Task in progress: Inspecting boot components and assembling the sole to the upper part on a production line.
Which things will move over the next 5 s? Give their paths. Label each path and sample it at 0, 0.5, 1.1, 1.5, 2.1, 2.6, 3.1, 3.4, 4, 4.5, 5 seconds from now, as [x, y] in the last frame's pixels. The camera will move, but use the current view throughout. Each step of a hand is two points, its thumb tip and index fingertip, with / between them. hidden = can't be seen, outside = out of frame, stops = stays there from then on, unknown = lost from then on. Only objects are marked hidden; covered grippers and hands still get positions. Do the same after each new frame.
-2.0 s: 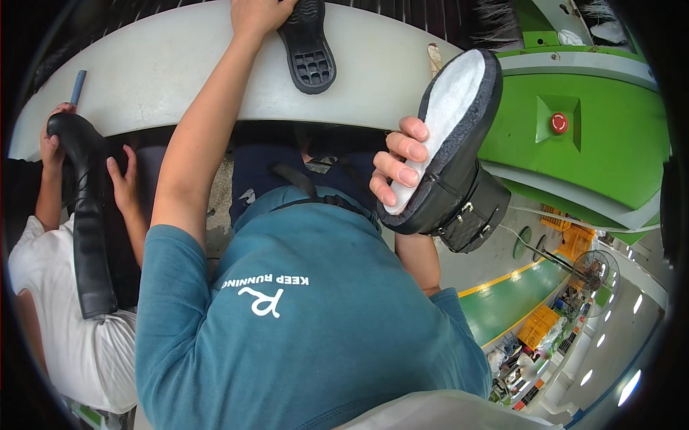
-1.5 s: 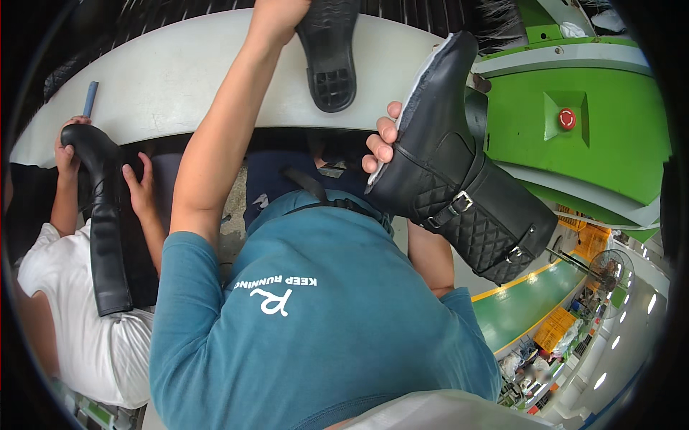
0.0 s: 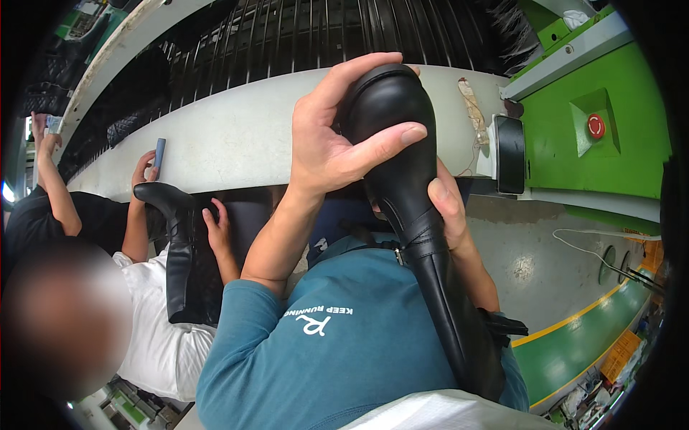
black quilted boot upper: [418, 220] [418, 221] [423, 224] [427, 220] [437, 235] [427, 228] [453, 203] [448, 210] [446, 215] [448, 204] [447, 189]
black rubber sole: [361, 97] [359, 98] [363, 97] [376, 95] [395, 91] [333, 97] [397, 118] [393, 128] [399, 129] [392, 117] [385, 113]
left hand: [413, 130]/[394, 54] [414, 129]/[398, 60] [425, 133]/[404, 67] [439, 145]/[425, 61] [465, 151]/[459, 63] [403, 153]/[356, 56] [376, 174]/[358, 116] [371, 183]/[364, 127] [359, 157]/[369, 136] [380, 160]/[372, 130] [370, 168]/[352, 121]
right hand: [437, 184]/[394, 150] [436, 182]/[393, 149] [441, 187]/[400, 142] [448, 197]/[408, 142] [457, 194]/[419, 140] [430, 176]/[444, 140] [477, 160]/[481, 139] [473, 163]/[476, 147] [458, 173]/[447, 153] [456, 154]/[438, 130] [456, 142]/[440, 117]

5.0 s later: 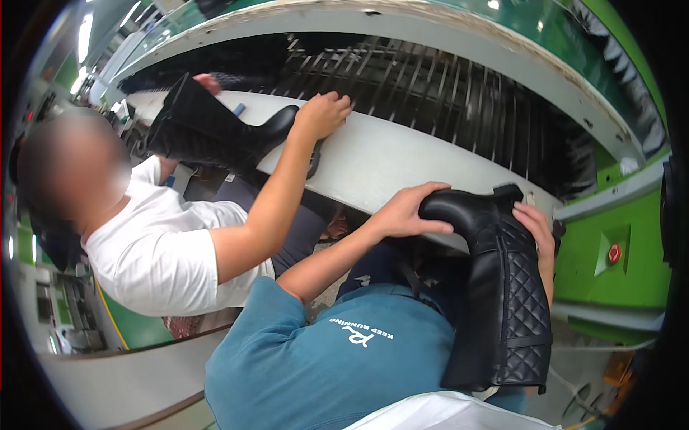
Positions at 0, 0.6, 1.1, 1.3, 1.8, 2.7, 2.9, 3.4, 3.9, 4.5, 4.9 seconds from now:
black quilted boot upper: [498, 269] [509, 239] [492, 199] [482, 187] [480, 189] [482, 189] [484, 190] [485, 185] [489, 190] [524, 176] [473, 161]
black rubber sole: [479, 193] [457, 265] [459, 265] [466, 239] [454, 235] [466, 232] [466, 234] [473, 232] [476, 236] [519, 253] [540, 207]
left hand: [449, 230]/[450, 188] [414, 251]/[422, 213] [415, 255]/[423, 222] [427, 241]/[429, 211] [442, 245]/[448, 207] [459, 237]/[457, 214] [468, 238]/[463, 216] [464, 238]/[458, 218] [462, 235]/[454, 216] [499, 240]/[521, 218] [497, 190]/[519, 139]
right hand: [518, 236]/[515, 213] [500, 252]/[507, 231] [520, 210]/[505, 214] [519, 205]/[523, 196] [461, 243]/[464, 223] [479, 239]/[488, 225] [481, 237]/[491, 226] [484, 236]/[495, 227] [505, 198]/[509, 193] [529, 215]/[556, 172] [552, 188]/[566, 162]

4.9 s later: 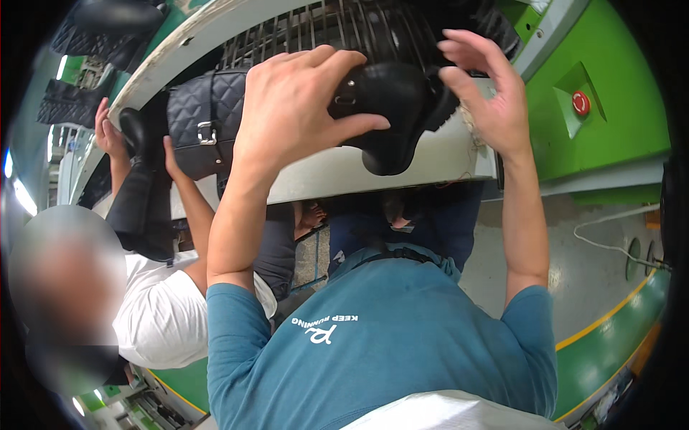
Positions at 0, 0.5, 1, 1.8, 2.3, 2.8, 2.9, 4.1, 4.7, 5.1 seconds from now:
black quilted boot upper: [323, 113] [320, 108] [328, 110] [327, 142] [327, 139] [322, 127] [324, 144] [360, 148] [360, 145] [351, 133]
black rubber sole: [436, 107] [410, 108] [412, 112] [418, 137] [414, 124] [400, 109] [409, 111] [379, 181] [389, 176] [397, 172]
left hand: [373, 122]/[360, 57] [370, 122]/[339, 76] [370, 124]/[344, 79] [372, 165]/[348, 110] [365, 166]/[341, 106] [363, 143]/[336, 91] [366, 166]/[341, 109] [345, 176]/[344, 156] [385, 170]/[366, 152] [381, 175]/[367, 152]
right hand: [436, 79]/[440, 39] [413, 89]/[406, 67] [429, 76]/[392, 70] [442, 120]/[403, 95] [431, 111]/[396, 88] [401, 88]/[387, 74] [404, 116]/[394, 91] [406, 178]/[400, 166] [403, 174]/[413, 152] [410, 173]/[415, 134]

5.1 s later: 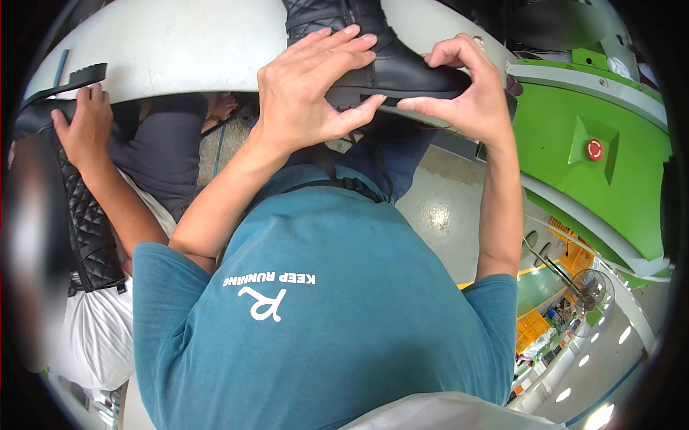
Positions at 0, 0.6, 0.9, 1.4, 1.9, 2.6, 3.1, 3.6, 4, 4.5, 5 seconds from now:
black quilted boot upper: [350, 21] [402, 86] [393, 29] [382, 38] [380, 39] [393, 48] [383, 47] [401, 22] [404, 7] [215, 64] hidden
black rubber sole: [393, 95] [342, 55] [340, 92] [353, 95] [360, 89] [354, 112] [343, 117] [335, 110] [328, 108] [328, 97] hidden
left hand: [369, 90]/[368, 55] [387, 101]/outside [313, 93]/[273, 47] [348, 98]/[343, 54] [351, 87]/[341, 51] [340, 109]/[331, 72] [331, 120]/[301, 68] [305, 114]/[285, 55] [374, 141]/[318, 15] [213, 91]/[221, 76] unknown
right hand: [405, 102]/[435, 63] [385, 103]/outside [386, 112]/[405, 70] [367, 102]/[374, 85] [385, 103]/[406, 51] [367, 119]/[446, 26] [393, 86]/[440, 37] [414, 65]/[420, 43] [361, 119]/[383, 58] [328, 120]/[332, 78] [403, 49]/[406, 42]

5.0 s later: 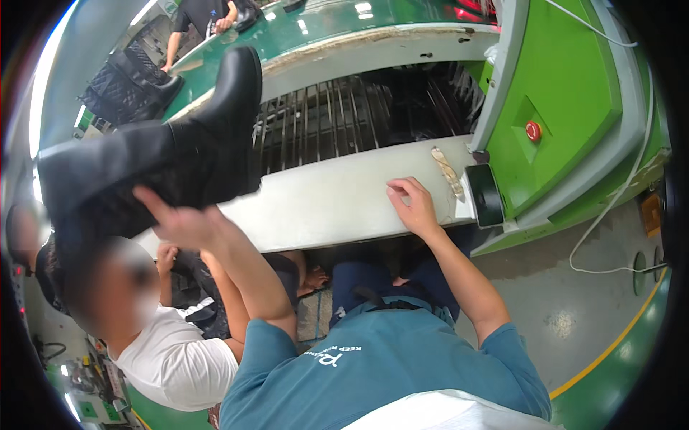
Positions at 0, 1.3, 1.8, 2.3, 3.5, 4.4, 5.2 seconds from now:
black quilted boot upper: [178, 161] [226, 34] hidden hidden [217, 46] [217, 46] hidden
black rubber sole: [256, 134] [247, 47] hidden hidden hidden [236, 66] hidden
black rubber sole: hidden hidden hidden hidden outside [368, 11] [375, 10]
left hand: [142, 190]/[143, 177] [236, 56]/[209, 56] unknown
right hand: [389, 191]/[389, 185] [388, 195]/[390, 193] [382, 194]/[386, 193] [368, 197]/[374, 198] [376, 209]/[379, 205] [390, 208]/[390, 204] [396, 167]/[398, 165]

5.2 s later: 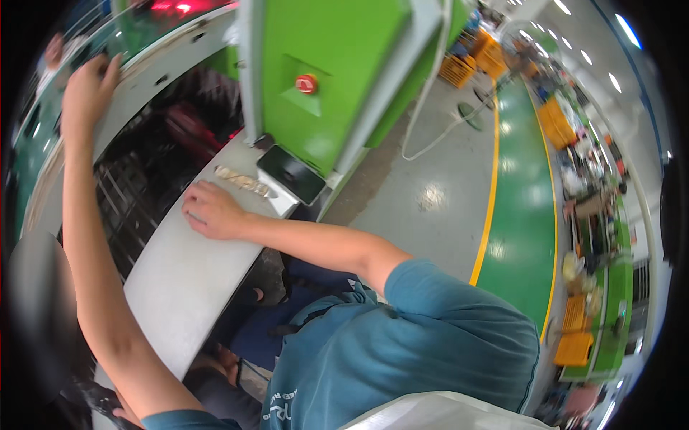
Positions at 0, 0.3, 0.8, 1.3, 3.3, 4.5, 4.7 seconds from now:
black rubber sole: [99, 67] [90, 66] [88, 70] [88, 74] [80, 82] [73, 88] [73, 87]
left hand: [119, 56]/[105, 70] [102, 70]/[88, 86] [95, 74]/[81, 92] [96, 77]/[86, 92] [90, 78]/[82, 90] stops
right hand: [193, 218]/[193, 214] [186, 226]/[181, 213] [185, 231]/[184, 219] [188, 226]/[187, 215] unknown

